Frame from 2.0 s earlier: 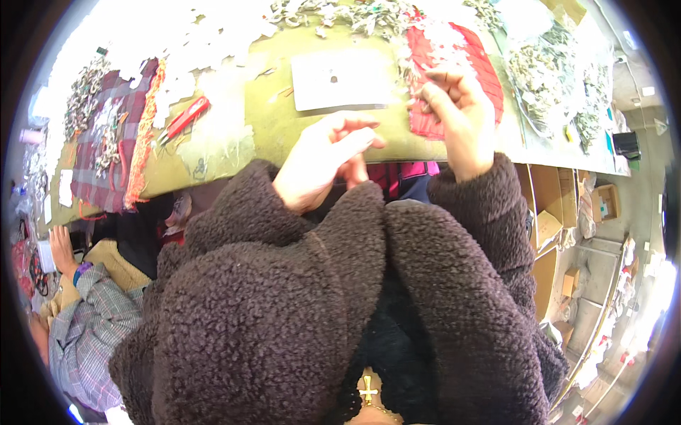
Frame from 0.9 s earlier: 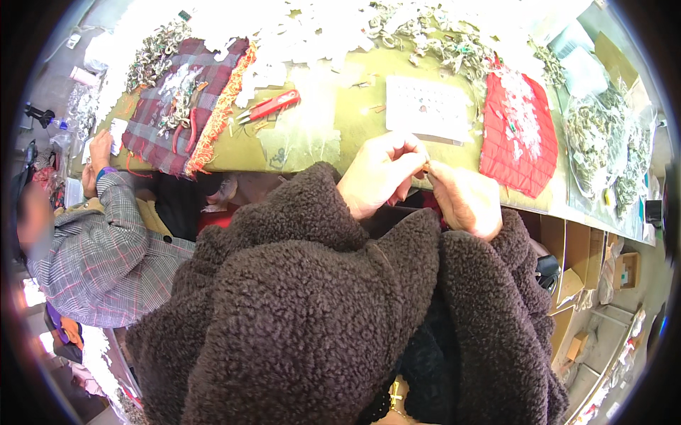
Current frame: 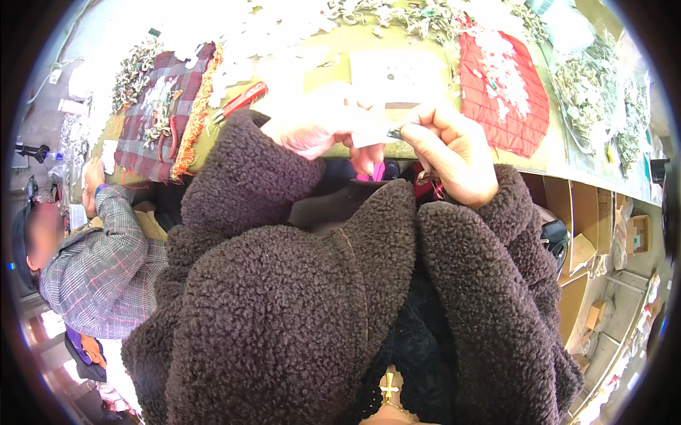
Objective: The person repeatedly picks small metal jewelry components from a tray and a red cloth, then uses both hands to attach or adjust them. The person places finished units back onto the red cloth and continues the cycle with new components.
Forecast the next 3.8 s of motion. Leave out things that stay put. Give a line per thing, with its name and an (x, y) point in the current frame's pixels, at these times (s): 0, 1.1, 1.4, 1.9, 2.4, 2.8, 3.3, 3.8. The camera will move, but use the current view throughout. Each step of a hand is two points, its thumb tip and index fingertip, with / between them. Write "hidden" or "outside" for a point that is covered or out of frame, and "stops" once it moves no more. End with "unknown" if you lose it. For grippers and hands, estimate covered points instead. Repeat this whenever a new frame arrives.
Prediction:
small metal component with keyring clasp: (396, 134) (413, 141) (402, 145) (399, 133) (394, 145) (402, 157) (394, 152) (404, 147)
small white plastic casing: (369, 134) (397, 126) (390, 125) (390, 121) (381, 123) (390, 131) (386, 134) (401, 139)
left hand: (381, 116)/(391, 134) (403, 132)/(407, 130) (396, 125)/(397, 126) (402, 125)/(402, 117) (387, 123)/(388, 123) (389, 125)/(396, 129) (388, 131)/(391, 140) (400, 152)/(409, 132)
right hand: (408, 129)/(404, 127) (423, 152)/(419, 137) (413, 148)/(415, 145) (409, 142)/(414, 134) (397, 143)/(400, 143) (405, 142)/(399, 141) (401, 146)/(398, 144) (407, 146)/(408, 115)

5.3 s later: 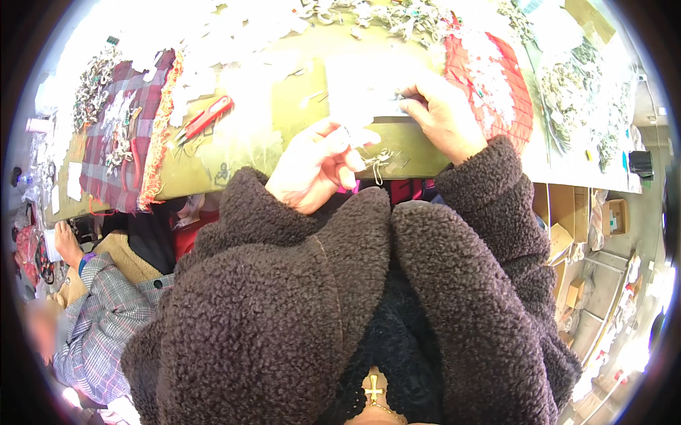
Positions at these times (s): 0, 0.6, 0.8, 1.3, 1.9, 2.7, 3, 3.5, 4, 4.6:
small metal component with keyring clasp: (367, 155) (366, 159) (367, 162) (356, 165) (359, 151) (373, 188) (369, 195) (378, 181) (388, 184) (395, 186)
small white plastic casing: (354, 130) (363, 133) (365, 137) (352, 139) (356, 130) (380, 158) (369, 187) (372, 159) (382, 162) hidden
left hand: (346, 130)/(359, 125) (353, 145)/(368, 139) (358, 152)/(372, 142) (343, 161)/(355, 151) (345, 146)/(360, 137) (364, 173)/(374, 171) (362, 178)/(372, 173) (369, 171)/(375, 152) (381, 170)/(383, 151) (385, 157)/(397, 154)
right hand: (406, 103)/(407, 93) (381, 157)/(375, 142) (377, 159)/(373, 145) (379, 128)/(383, 127) (382, 129)/(382, 119) (384, 181)/(371, 152) (373, 193)/(370, 174) (387, 166)/(382, 157) (396, 170)/(378, 169) (407, 180)/(405, 159)

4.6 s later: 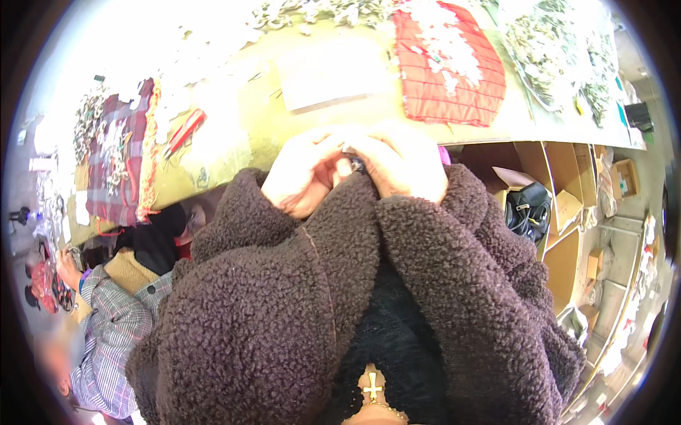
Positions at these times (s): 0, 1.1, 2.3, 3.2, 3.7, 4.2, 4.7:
small metal component with keyring clasp: (354, 161) (366, 154) (376, 166) hidden hidden hidden hidden
small white plastic casing: hidden (361, 134) (373, 158) hidden hidden hidden hidden
small metal component with keyring clasp: hidden hidden hidden hidden hidden (424, 12) outside
left hand: (341, 136)/(356, 132) (360, 130)/(363, 121) (369, 148)/(377, 153) (346, 134)/(349, 122) (351, 139)/(358, 129) (348, 138)/(358, 129) (340, 118)/(342, 102)
right hand: (361, 152)/(355, 132) (455, 100)/(462, 97) (386, 160)/(391, 156) (433, 56)/(437, 50) (456, 73)/(460, 68) (420, 12)/(419, 5) (435, 9)/outside

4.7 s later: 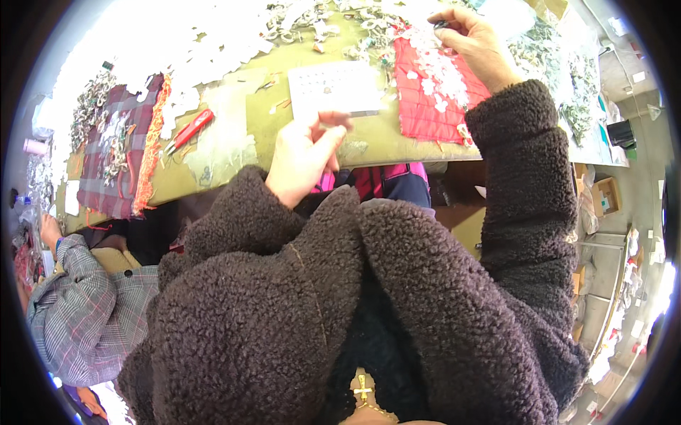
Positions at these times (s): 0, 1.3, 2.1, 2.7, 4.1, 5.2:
small metal component with keyring clasp: (439, 25) (360, 179) (330, 169) (319, 179) (352, 164) (354, 169)
left hand: (344, 130)/(346, 116) (350, 184)/(355, 170) (196, 132)/(196, 116) (177, 117)/(169, 113) (351, 171)/(350, 160) (346, 163)/(347, 169)
right hand: (434, 38)/(424, 28) (362, 192)/(362, 176) (336, 172)/(335, 167) (330, 180)/(328, 176) (363, 171)/(359, 161) (351, 178)/(356, 166)

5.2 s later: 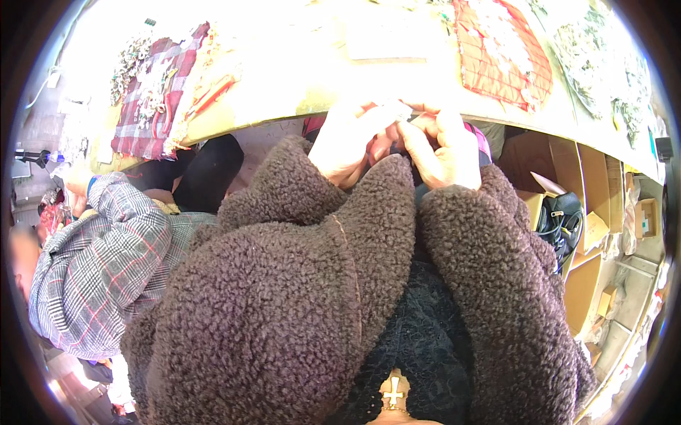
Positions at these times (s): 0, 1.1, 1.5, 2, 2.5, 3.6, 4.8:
small metal component with keyring clasp: (404, 117) (401, 118) (407, 124) (413, 127) (406, 128) (339, 89) (346, 78)
small white plastic casing: (396, 109) (391, 111) (399, 113) (405, 117) hidden hidden (344, 62)
left hand: (395, 108)/(395, 116) (391, 115)/(391, 116) (392, 112)/(403, 114) (409, 131)/(422, 115) (400, 122)/(414, 101) (303, 63)/(327, 59) (331, 69)/(351, 73)
right hand: (400, 127)/(407, 116) (401, 126)/(408, 123) (411, 128)/(409, 113) (412, 124)/(411, 100) (401, 119)/(412, 93) (383, 48)/(385, 42) (358, 63)/(353, 51)

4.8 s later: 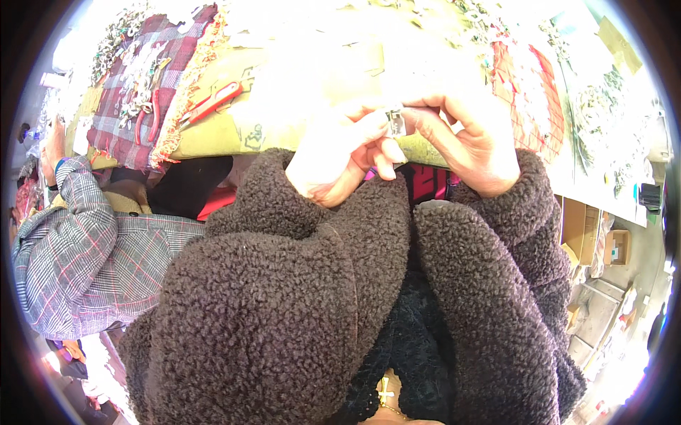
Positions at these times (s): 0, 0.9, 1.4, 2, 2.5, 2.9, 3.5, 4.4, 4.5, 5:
small metal component with keyring clasp: (395, 124) (383, 116) (388, 115) (394, 153) (433, 175) (436, 178) (433, 193) (439, 189) (443, 191) (446, 199)
small white plastic casing: (392, 102) (385, 97) (390, 97) (393, 127) (444, 146) (436, 164) (433, 167) (444, 164) (448, 166) (451, 174)
left hand: (378, 109)/(396, 115) (372, 107)/(394, 105) (374, 105)/(396, 103) (381, 135)/(395, 135) (424, 163)/(433, 160) (428, 149)/(440, 151) (430, 177)/(428, 152) (441, 159)/(444, 159) (448, 162)/(451, 161) (451, 163)/(456, 164)
right hand: (412, 114)/(411, 100) (444, 65)/(441, 53) (430, 82)/(431, 71) (407, 143)/(406, 133) (443, 161)/(442, 142) (456, 163)/(436, 149) (442, 188)/(442, 164) (496, 174)/(505, 156) (499, 176)/(506, 165) (495, 175)/(495, 166)

